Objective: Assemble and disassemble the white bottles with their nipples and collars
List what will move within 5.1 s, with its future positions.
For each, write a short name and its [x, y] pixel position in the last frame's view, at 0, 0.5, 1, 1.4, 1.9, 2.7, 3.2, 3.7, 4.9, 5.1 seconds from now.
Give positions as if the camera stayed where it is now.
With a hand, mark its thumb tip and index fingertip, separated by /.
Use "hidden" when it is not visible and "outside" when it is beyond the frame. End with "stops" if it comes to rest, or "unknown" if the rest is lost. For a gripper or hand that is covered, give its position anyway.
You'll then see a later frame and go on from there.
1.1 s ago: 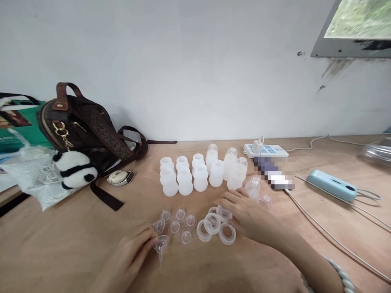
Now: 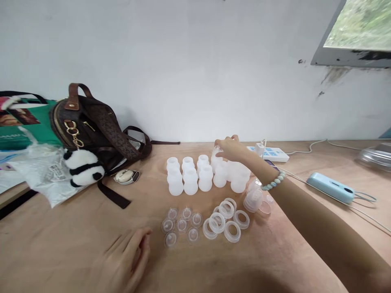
white plastic bottle: [217, 163] [200, 219] [164, 227] [190, 214] [205, 216] [197, 210] [202, 205] [228, 177] [217, 161] [217, 161]
clear bottle cap: [218, 151] [238, 197] [316, 181] [257, 185] stops
translucent screw collar: [217, 156] [226, 203] [192, 210] [214, 201] [228, 206] [222, 207] [229, 223] [241, 183] [204, 222] [203, 226]
clear silicone nipple: hidden [239, 197] [204, 203] [225, 197] [236, 203] [232, 204] [242, 222] [246, 186] [211, 221] [210, 226]
left hand: [146, 240]/[152, 236] [202, 228]/[193, 199] [171, 229]/[165, 218] [196, 219]/[189, 204] [203, 221]/[200, 209] [193, 207]/[190, 203] [201, 216]/[193, 199] [181, 204]/[189, 193] [210, 216]/[216, 225] [215, 223]/[215, 231]
right hand: [217, 150]/[218, 148] [239, 194]/[231, 195] [302, 183]/[302, 178] [263, 188]/[262, 180] [220, 206]/[224, 207] [224, 214]/[222, 201] [226, 235]/[222, 212] [233, 186]/[238, 183] [212, 231]/[207, 226] [208, 239]/[207, 226]

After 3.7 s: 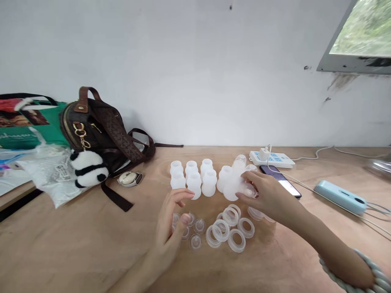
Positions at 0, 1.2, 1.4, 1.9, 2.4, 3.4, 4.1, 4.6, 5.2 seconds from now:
white plastic bottle: [233, 182] [222, 165] stops
white plastic bottle: [247, 185] [247, 185] [247, 185] [247, 185] [247, 185] [247, 185] [258, 174] [206, 244] [190, 226]
translucent screw collar: [246, 190] [210, 228] [209, 232] [298, 193] [250, 214] [241, 236] stops
clear silicone nipple: [252, 192] [216, 229] [216, 234] [166, 206] [186, 267] [187, 247] stops
clear bottle cap: [251, 171] [251, 171] [251, 171] [251, 171] [251, 171] [251, 171] [301, 163] [309, 188] [265, 193]
translucent screw collar: [249, 177] [249, 177] [249, 177] [249, 177] [249, 177] [249, 177] [283, 166] [226, 229] [210, 213]
clear silicone nipple: hidden hidden hidden hidden hidden hidden [297, 164] [239, 222] [222, 209]
left hand: [186, 210]/[194, 198] [215, 223]/[221, 233] [220, 230]/[220, 240] [169, 212]/[162, 226] [175, 254]/[179, 269] [177, 234]/[188, 228] [198, 223]/[200, 204] [206, 261]/[209, 231] [199, 234]/[192, 211]
right hand: [238, 192]/[243, 189] [218, 239]/[213, 234] [214, 248]/[212, 234] [292, 205]/[291, 190] [249, 217]/[240, 205] [249, 219]/[249, 217] [276, 166]/[280, 164] [302, 182]/[306, 196] [283, 188]/[281, 184]

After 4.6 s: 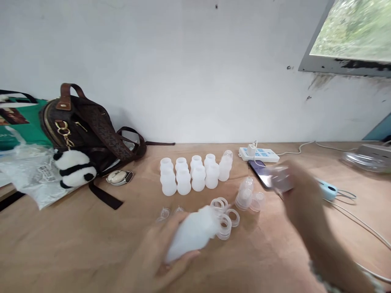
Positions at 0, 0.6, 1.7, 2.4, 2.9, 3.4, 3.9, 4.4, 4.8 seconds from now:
white plastic bottle: [189, 234] [176, 219] [192, 222] [189, 213] [192, 214] [184, 206] [203, 193] [229, 180] [224, 175]
clear bottle cap: [280, 178] [244, 185] stops
translucent screw collar: [210, 220] [196, 206] [211, 211] [208, 202] [214, 205] [227, 195] [232, 200] [238, 172] [231, 169]
clear silicone nipple: [221, 212] [206, 202] [220, 209] [216, 199] [222, 205] [238, 195] [241, 200] [243, 172] [237, 170]
left hand: [189, 249]/[193, 222] [184, 226]/[178, 205] [198, 227]/[189, 214] [196, 218]/[188, 205] [196, 218]/[189, 215] [182, 199]/[184, 205] [186, 211]/[184, 192] [177, 204]/[181, 194] [178, 205]/[183, 195]
right hand: [274, 173]/[278, 185] [262, 180]/[262, 176] [204, 215]/[209, 216] [211, 213]/[209, 190] [217, 215]/[209, 203] [227, 206]/[226, 184] [231, 204]/[226, 189] [232, 174]/[238, 179] [225, 173]/[228, 168]

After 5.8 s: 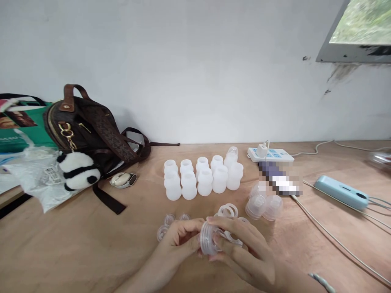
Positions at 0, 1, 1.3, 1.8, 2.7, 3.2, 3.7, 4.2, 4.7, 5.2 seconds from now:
white plastic bottle: [230, 163] [230, 163] [230, 163] [230, 163] [231, 162] [220, 186] [173, 244] [179, 225] [212, 223] [203, 216]
translucent screw collar: [208, 238] [272, 171] [248, 181] [246, 218] [242, 221] stops
clear silicone nipple: [216, 239] [147, 200] [155, 229] [150, 232] stops
clear bottle cap: [233, 152] [233, 152] [233, 152] [233, 152] [234, 151] [268, 164] [331, 150] [261, 188] stops
translucent screw collar: [232, 158] [232, 158] [232, 158] [232, 158] [233, 157] [249, 171] [196, 220] [201, 202] [231, 209] [223, 203]
clear silicone nipple: hidden hidden hidden hidden hidden [264, 164] [207, 211] [209, 194] [220, 196] [232, 199]
left hand: [212, 235]/[222, 250] [143, 199]/[140, 214] [151, 224]/[149, 235] [142, 213]/[150, 206] [179, 212]/[190, 215] [202, 237]/[184, 194] [178, 257]/[176, 227] [184, 234]/[180, 209] [211, 231]/[210, 207] [201, 222]/[203, 201]
right hand: [217, 251]/[214, 244] [267, 174]/[267, 168] [245, 189]/[241, 174] [253, 220]/[242, 213] [230, 146]/[230, 140] [256, 167]/[256, 170] [335, 143]/[330, 159] [268, 168]/[269, 167] [222, 202]/[228, 213] [230, 207]/[223, 182]

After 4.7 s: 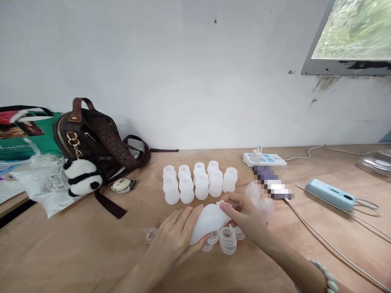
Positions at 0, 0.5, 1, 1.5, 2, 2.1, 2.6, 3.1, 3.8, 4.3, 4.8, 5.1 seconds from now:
white plastic bottle: [206, 223] [198, 216] [191, 225] [198, 218] [235, 187] [234, 187] [224, 166] stops
translucent screw collar: [225, 211] [216, 204] [225, 213] [223, 233] [246, 185] [242, 184] [238, 175] [204, 219] [200, 237] [202, 246] [223, 214] [236, 200]
clear silicone nipple: [215, 198] [225, 200] [235, 212] [234, 225] [253, 183] [251, 182] [244, 175] [214, 220] [210, 240] [212, 249] [183, 215] [145, 192]
left hand: [206, 231]/[205, 208] [197, 223]/[198, 203] [187, 215]/[197, 226] [202, 234]/[199, 205] [187, 217]/[191, 201] [187, 217]/[190, 202] [188, 217]/[193, 204] [204, 223]/[211, 231] [211, 233]/[206, 244] [206, 244]/[207, 244] [191, 213]/[187, 228] [151, 189]/[147, 201]
right hand: [215, 204]/[222, 214] [222, 207]/[218, 186] [227, 227]/[222, 213] [226, 253]/[218, 223] [240, 190]/[244, 188] [235, 189]/[242, 189] [230, 181]/[234, 172] [212, 229]/[211, 221] [206, 253]/[201, 227] [202, 269]/[203, 240] [221, 226]/[228, 206] [232, 204]/[239, 190]

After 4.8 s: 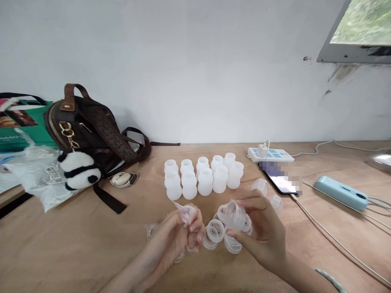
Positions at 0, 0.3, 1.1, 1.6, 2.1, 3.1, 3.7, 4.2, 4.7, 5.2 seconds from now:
clear silicone nipple: [152, 230] [152, 230] [152, 230] [155, 225] hidden hidden hidden [157, 224] stops
translucent screw collar: [235, 216] [248, 199] [246, 191] [243, 192] [245, 191] [244, 193] stops
clear silicone nipple: [187, 214] [144, 189] [152, 248] [152, 248] [152, 248] [152, 248] [152, 248] [152, 248] [152, 248] hidden
left hand: [196, 212]/[191, 229] [151, 186]/[146, 199] [148, 231]/[147, 234] [152, 222]/[157, 218] [157, 229]/[164, 232] [159, 231]/[164, 233] [159, 230]/[166, 230] [156, 237]/[167, 225] [151, 242]/[164, 217] [161, 245]/[167, 248]
right hand: [229, 227]/[237, 206] [241, 203]/[250, 188] [240, 198]/[247, 183] [238, 198]/[244, 182] [240, 196]/[245, 182] [240, 198]/[244, 184] [238, 199]/[242, 184] stops

